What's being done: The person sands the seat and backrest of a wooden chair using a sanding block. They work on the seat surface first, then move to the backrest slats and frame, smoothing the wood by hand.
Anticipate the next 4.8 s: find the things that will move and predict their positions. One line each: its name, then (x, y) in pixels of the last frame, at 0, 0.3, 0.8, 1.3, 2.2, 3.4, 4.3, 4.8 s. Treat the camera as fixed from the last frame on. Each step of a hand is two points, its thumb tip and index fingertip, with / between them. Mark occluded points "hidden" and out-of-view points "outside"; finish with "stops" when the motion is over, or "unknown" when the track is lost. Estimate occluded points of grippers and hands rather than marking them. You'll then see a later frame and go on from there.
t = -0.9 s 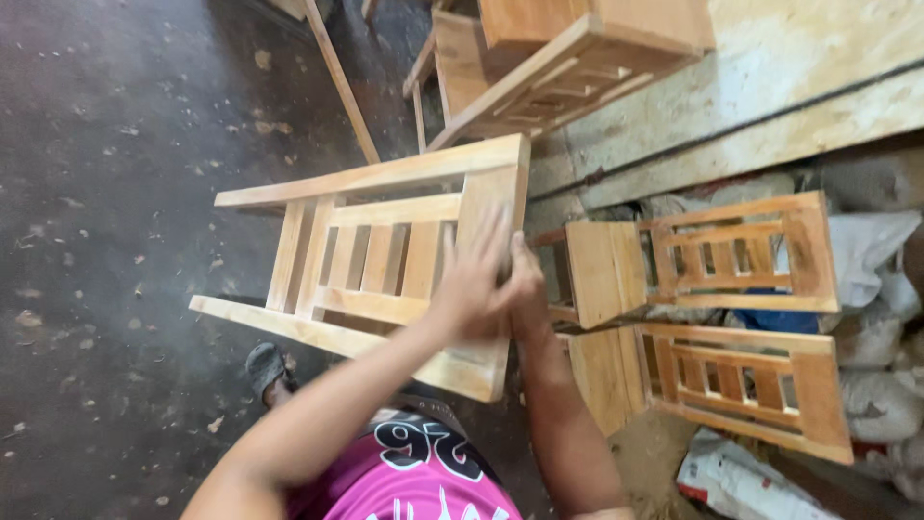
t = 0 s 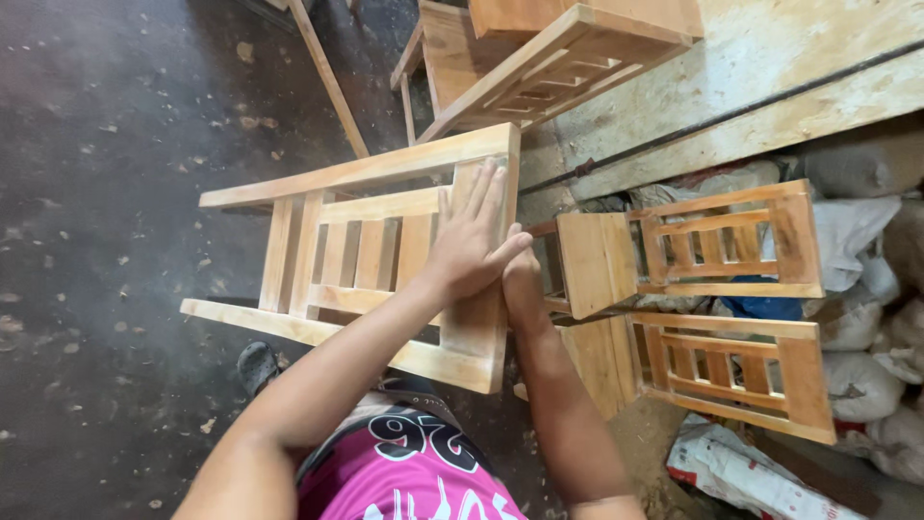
small gray-green sandpaper piece: (487, 176) (484, 176) (480, 176) (473, 192) (461, 220) hidden hidden (481, 282)
left hand: (526, 240)/(495, 173) (521, 298)/(497, 225) (516, 241)/(487, 176) (499, 254)/(475, 184) (501, 285)/(466, 210) (518, 238)/(478, 180) (526, 286)/(497, 208) (521, 357)/(489, 269)
right hand: (516, 234)/(494, 240) (521, 233)/(487, 233) (519, 229)/(492, 229) (522, 228)/(489, 231) (522, 222)/(490, 221) (522, 225)/(487, 222) (516, 217)/(482, 212) (513, 212)/(481, 212)

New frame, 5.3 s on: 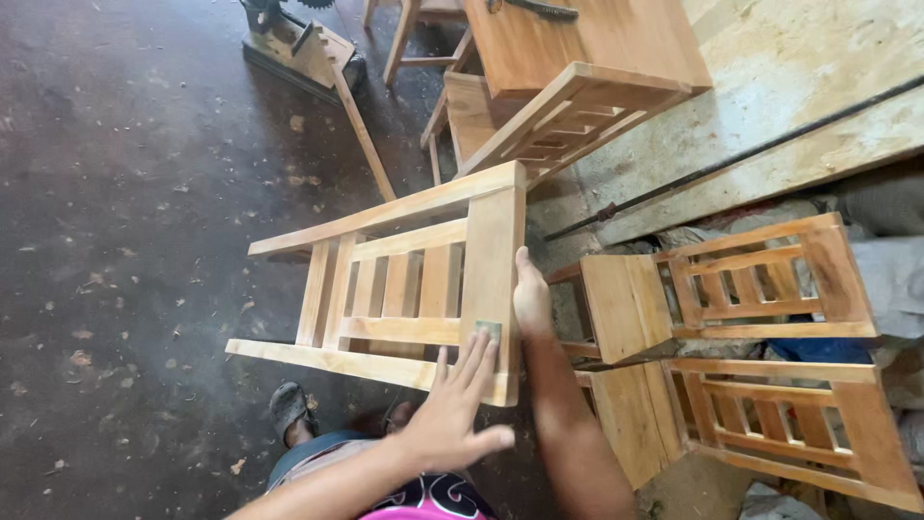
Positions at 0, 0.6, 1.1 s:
small gray-green sandpaper piece: (488, 335) (470, 252) (471, 310)
left hand: (516, 420)/(491, 325) (501, 317)/(471, 251) (499, 394)/(475, 310)

